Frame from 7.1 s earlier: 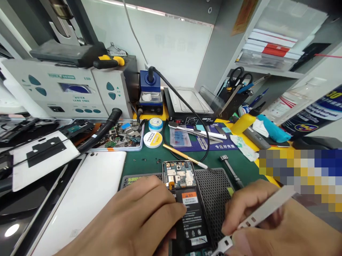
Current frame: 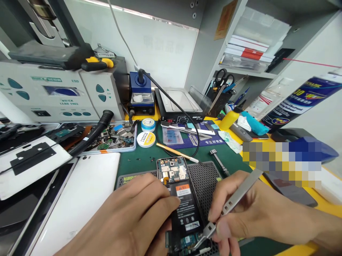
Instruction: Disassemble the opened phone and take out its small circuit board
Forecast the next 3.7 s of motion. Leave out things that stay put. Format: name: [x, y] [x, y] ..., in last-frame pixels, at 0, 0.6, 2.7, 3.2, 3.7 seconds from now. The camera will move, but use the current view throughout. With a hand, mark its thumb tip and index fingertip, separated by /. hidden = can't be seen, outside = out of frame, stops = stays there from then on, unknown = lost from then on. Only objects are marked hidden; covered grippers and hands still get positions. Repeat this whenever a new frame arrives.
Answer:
metal tweezers: [230, 206] [231, 205] [258, 205] [265, 210] [272, 215]
left hand: [161, 212]/[186, 209] [161, 214]/[182, 214] [163, 209]/[176, 206] stops
right hand: [225, 245]/[215, 225] [222, 232]/[216, 221] [212, 245]/[214, 234] unknown

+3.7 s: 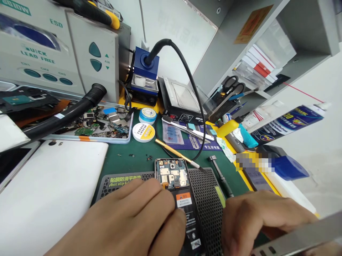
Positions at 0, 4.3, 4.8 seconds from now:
left hand: [164, 226]/[179, 220] [162, 227]/[178, 222] [159, 229]/[174, 231]

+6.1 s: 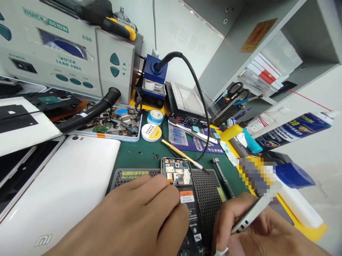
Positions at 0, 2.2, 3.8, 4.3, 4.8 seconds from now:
metal tweezers: [247, 220] hidden hidden hidden outside
left hand: [168, 222]/[178, 221] [175, 222]/[175, 224] [176, 220]/[178, 217] [175, 234]/[175, 230] [174, 220]/[174, 224]

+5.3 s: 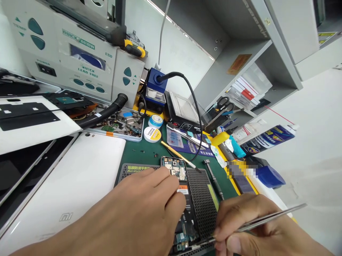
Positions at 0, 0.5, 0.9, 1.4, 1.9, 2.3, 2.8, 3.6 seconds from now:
metal tweezers: [248, 227] [247, 228] [240, 225] [268, 238] [254, 224] [237, 216] [252, 239] [249, 235]
left hand: [175, 214]/[173, 214] [174, 211]/[172, 216] [174, 209]/[172, 216] [174, 211]/[173, 216] [173, 213]/[173, 215] [171, 211]/[174, 214] [170, 207]/[172, 211] [175, 204]/[173, 213]
right hand: [227, 248]/[215, 244] [228, 244]/[218, 240] [225, 234]/[216, 233] outside/[216, 251] [218, 245]/[210, 254] [220, 232]/[212, 231] [227, 254]/[218, 250] [224, 247]/[222, 241]

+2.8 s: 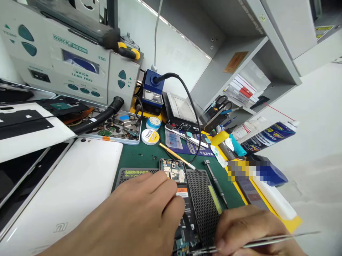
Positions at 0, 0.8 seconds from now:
right hand: outside [226, 252]/[223, 246]

